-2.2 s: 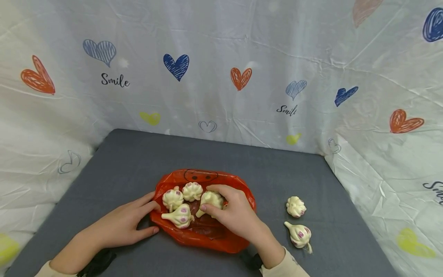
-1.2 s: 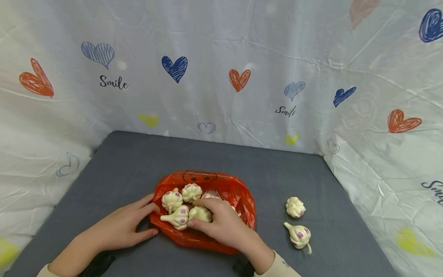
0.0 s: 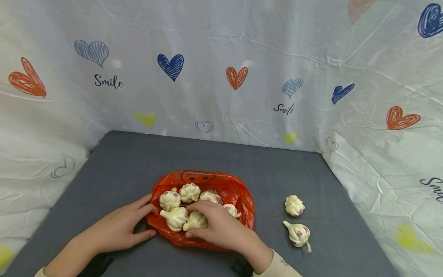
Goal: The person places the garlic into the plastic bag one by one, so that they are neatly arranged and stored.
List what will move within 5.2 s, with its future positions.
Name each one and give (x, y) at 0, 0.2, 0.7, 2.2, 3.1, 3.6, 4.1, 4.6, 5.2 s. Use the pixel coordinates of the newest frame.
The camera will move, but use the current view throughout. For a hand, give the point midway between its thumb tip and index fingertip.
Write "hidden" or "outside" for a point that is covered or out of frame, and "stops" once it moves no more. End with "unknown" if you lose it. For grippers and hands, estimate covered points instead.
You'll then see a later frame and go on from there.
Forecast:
right hand: (182, 223) (183, 222) (187, 217) (215, 196) (245, 194) (262, 195) (275, 196) (287, 196) (295, 200)

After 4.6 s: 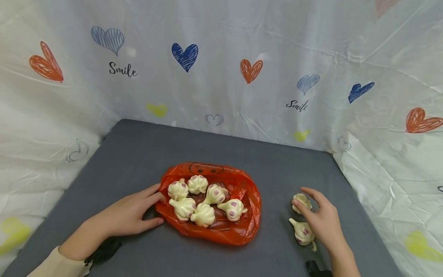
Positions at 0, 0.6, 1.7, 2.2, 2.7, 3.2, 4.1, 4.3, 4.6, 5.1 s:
white garlic bulb: (301, 202) (301, 202) (301, 206) (301, 207) (301, 208) (303, 205) (301, 199) (301, 198) (299, 197) (295, 193)
right hand: (296, 194) (303, 199) (301, 204) (301, 206) (302, 207) (303, 204) (301, 199) (301, 198) (299, 196) (295, 192)

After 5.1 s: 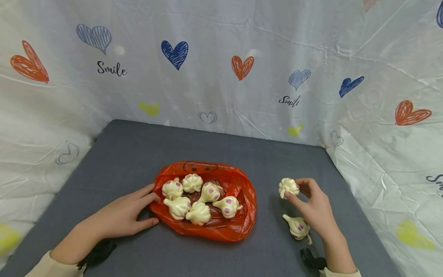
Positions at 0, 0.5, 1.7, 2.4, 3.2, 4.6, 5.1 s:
white garlic bulb: (289, 188) (282, 186) (272, 183) (262, 184) (251, 186) (224, 204) (215, 210)
right hand: (289, 187) (282, 186) (272, 183) (262, 184) (250, 186) (221, 206) (212, 212)

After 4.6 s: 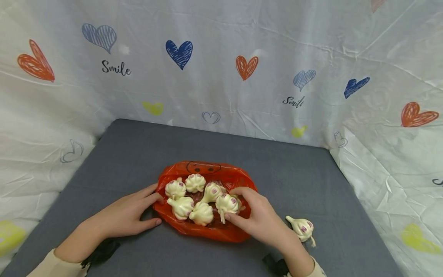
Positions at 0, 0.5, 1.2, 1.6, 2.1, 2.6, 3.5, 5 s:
white garlic bulb: (228, 205) (218, 210) stops
right hand: (225, 206) (215, 212) (214, 211) (214, 212) (218, 209) (224, 207) (242, 202) (272, 203)

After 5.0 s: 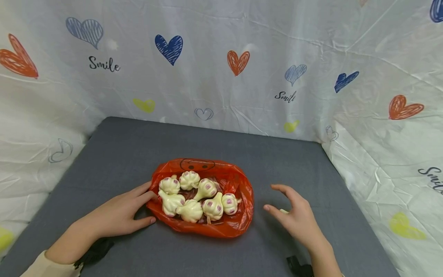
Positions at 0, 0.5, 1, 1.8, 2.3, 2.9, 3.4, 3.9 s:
white garlic bulb: (295, 220) (295, 220) (295, 220) (295, 220) (295, 220) (295, 218) (293, 211) (283, 204)
right hand: (266, 197) (275, 201) (284, 203) (290, 212) (288, 217) (288, 216) (286, 210) (278, 204)

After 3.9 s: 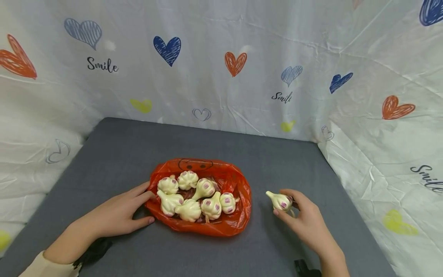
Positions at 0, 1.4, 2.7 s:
white garlic bulb: (280, 202) (246, 197) (229, 209)
right hand: (275, 203) (241, 201) (222, 213)

